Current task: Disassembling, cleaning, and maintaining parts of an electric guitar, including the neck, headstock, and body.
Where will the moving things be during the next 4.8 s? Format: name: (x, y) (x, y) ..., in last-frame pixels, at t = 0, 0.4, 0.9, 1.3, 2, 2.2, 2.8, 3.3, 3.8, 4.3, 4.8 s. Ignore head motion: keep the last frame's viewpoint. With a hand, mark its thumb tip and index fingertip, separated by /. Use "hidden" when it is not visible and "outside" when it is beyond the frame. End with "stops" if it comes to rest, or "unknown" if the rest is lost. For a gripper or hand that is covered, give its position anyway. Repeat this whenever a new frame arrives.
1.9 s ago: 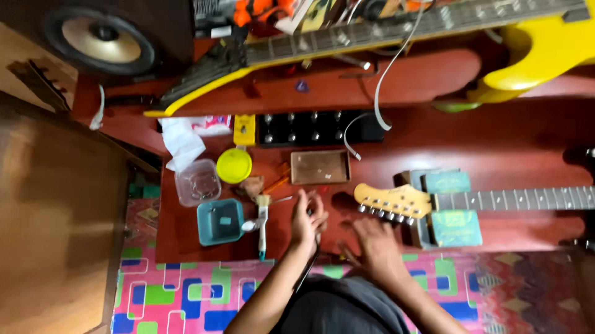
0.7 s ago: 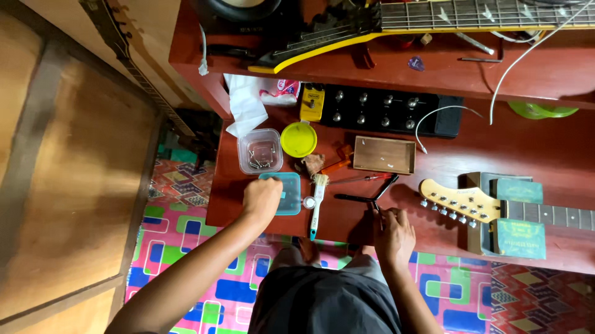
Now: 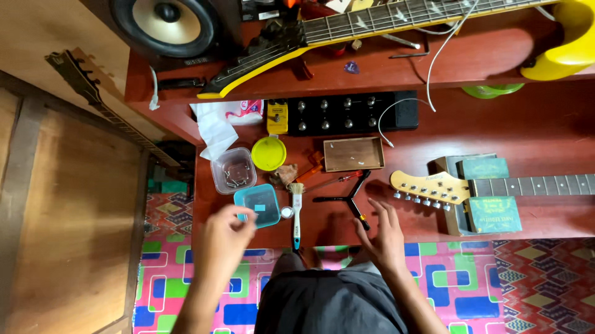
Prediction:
left hand: (255, 217)/(256, 215) (382, 220)/(383, 222) (394, 190)/(395, 189) (390, 194)/(389, 197) (397, 197)/(392, 194) (398, 197)/(394, 184) (407, 189)/(408, 185) (405, 188)/(405, 184) (390, 192)/(388, 177) (358, 191)/(367, 182) (362, 221)/(371, 213)
right hand: (357, 221)/(368, 200) (383, 230)/(382, 215) (420, 188)/(413, 180) (410, 191)/(408, 189) (407, 195)/(411, 184) (404, 190)/(409, 185) (414, 184)/(407, 178) (420, 187)/(414, 181) (411, 185)/(411, 183) (412, 192)/(415, 183) (406, 186)/(414, 184)

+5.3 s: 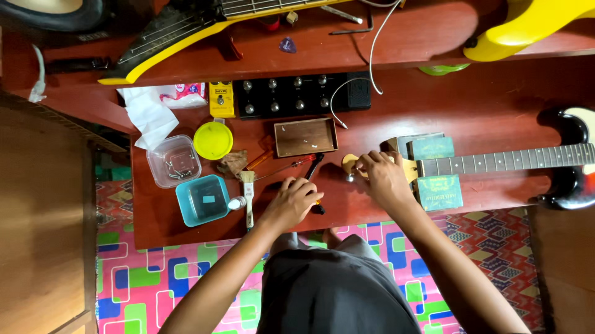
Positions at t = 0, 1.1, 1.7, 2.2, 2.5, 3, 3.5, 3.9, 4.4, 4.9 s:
black Y-shaped socket wrench: (305, 181) (305, 183) (313, 177) (320, 176) (324, 194) (319, 191) (334, 193) (332, 195) (330, 183) (374, 202)
left hand: (311, 202)/(316, 199) (309, 205)/(312, 206) (328, 195)/(328, 195) (320, 176)/(317, 173) (305, 175)/(305, 174) (299, 175)/(301, 170) (312, 182)/(314, 174) (313, 183)/(314, 176) (314, 169)/(317, 165) (363, 221)/(358, 187)
right hand: (354, 172)/(361, 169) (354, 172)/(360, 170) (358, 175)/(362, 172) (358, 174)/(362, 171) (367, 187)/(365, 174) (362, 183)/(361, 174) (356, 177)/(363, 170) (355, 177)/(361, 169) (359, 189)/(360, 170) (381, 203)/(372, 179)

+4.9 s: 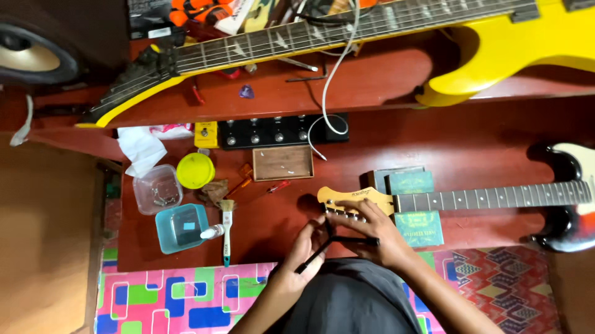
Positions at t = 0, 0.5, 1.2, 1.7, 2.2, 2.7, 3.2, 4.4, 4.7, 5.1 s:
black Y-shaped socket wrench: (332, 238) (335, 237) (337, 231) (331, 190) (335, 182) (331, 198) (330, 193) (336, 194) (328, 200) (284, 197)
left hand: (327, 255)/(321, 221) (325, 216)/(326, 213) (329, 212)/(334, 210) (313, 199)/(319, 207) (325, 200)/(319, 195) (313, 170)/(307, 172) (331, 146)/(329, 159) (314, 183)/(314, 195) (329, 150)/(323, 167) (261, 135)/(280, 150)
right hand: (341, 239)/(330, 215) (335, 235)/(323, 220) (342, 230)/(329, 217) (336, 201)/(331, 197) (325, 184)/(320, 197) (346, 191)/(341, 183) (342, 218)/(338, 203) (341, 175)/(339, 178) (341, 230)/(338, 206) (340, 223)/(330, 221)

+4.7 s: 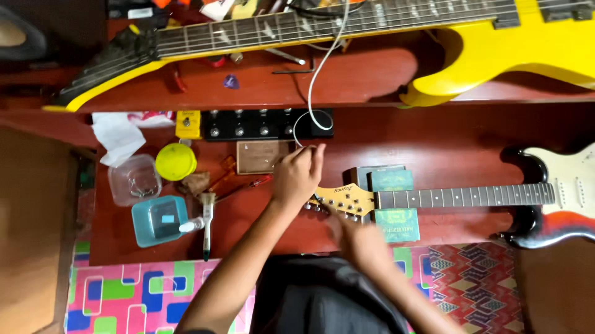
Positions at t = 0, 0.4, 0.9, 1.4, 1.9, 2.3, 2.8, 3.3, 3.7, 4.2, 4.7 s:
black Y-shaped socket wrench: (318, 198) (274, 192) (267, 239) (263, 224) (262, 214) (267, 215) stops
sunburst electric guitar: (493, 196) (493, 196) (493, 196) (493, 196) (498, 197) (497, 194) (490, 196) (480, 195) (482, 196) (459, 195) (459, 195)
stack of books with teal cover: (389, 204) (389, 204) (389, 204) (389, 204) (389, 204) (389, 204) (398, 200) (421, 199) (415, 201) stops
left hand: (321, 148)/(315, 164) (254, 128)/(271, 145) (227, 194)/(250, 205) (255, 173)/(254, 182) (264, 173)/(257, 181) (293, 188)/(284, 193) (426, 225)/(374, 213) (446, 227)/(404, 215) (399, 229)/(379, 214) (274, 249)/(279, 249) (181, 238)/(164, 218)
right hand: (329, 227)/(327, 203) (329, 220)/(319, 218) (312, 202)/(314, 198) (399, 218)/(402, 194) (440, 215)/(439, 185) (468, 210)/(462, 187) (448, 211)/(452, 190) (449, 207)/(444, 185) (452, 211)/(452, 172) (339, 234)/(333, 220) (206, 224)/(226, 212)

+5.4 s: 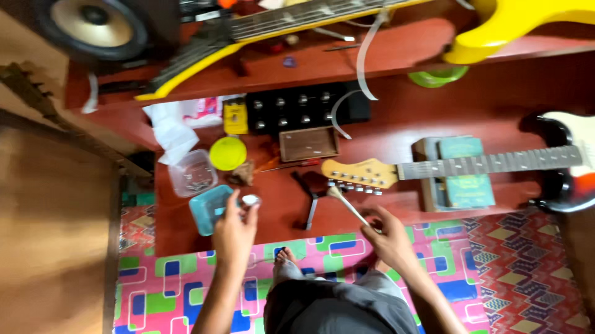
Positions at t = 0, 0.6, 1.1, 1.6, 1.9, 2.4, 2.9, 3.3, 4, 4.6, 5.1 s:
white paintbrush with teal tip: (351, 208) outside outside outside outside outside outside outside outside outside outside
left hand: (256, 208)/(240, 192) (592, 232)/(592, 221) (579, 174)/(576, 158) outside/(572, 142) (581, 173)/(572, 142) (508, 182)/(513, 160) outside outside outside outside outside
right hand: (359, 227)/(359, 212) (587, 229)/(568, 221) outside outside outside outside outside outside outside outside outside

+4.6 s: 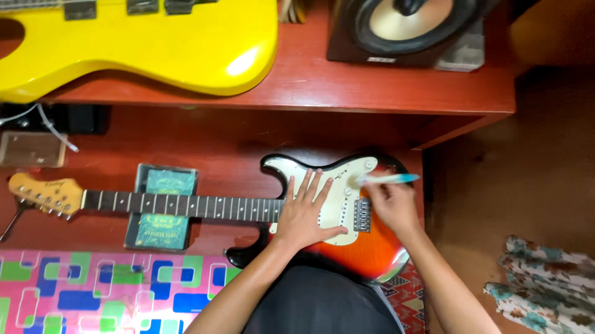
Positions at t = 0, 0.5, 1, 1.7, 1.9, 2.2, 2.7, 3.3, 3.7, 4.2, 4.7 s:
white paintbrush with teal tip: (386, 179) (415, 160) (378, 163) (310, 218) (292, 171) (293, 210) (280, 247) (293, 275) (347, 282) (415, 212) (384, 190)
left hand: (348, 232)/(332, 180) (348, 232)/(331, 181) (332, 234)/(315, 184) (297, 238)/(268, 183) (297, 241)/(267, 186) (281, 234)/(269, 187) (261, 206)/(268, 200) (260, 211)/(267, 205) (263, 208)/(269, 200) (285, 207)/(279, 188) (283, 205)/(277, 189)
right hand: (364, 184)/(366, 180) (395, 163)/(397, 153) (365, 164)/(366, 159) (300, 226)/(294, 220) (288, 177)/(282, 179) (301, 208)/(295, 211) (276, 253)/(278, 232) (282, 269)/(284, 261) (330, 276)/(330, 272) (396, 211)/(392, 206) (368, 194)/(370, 193)

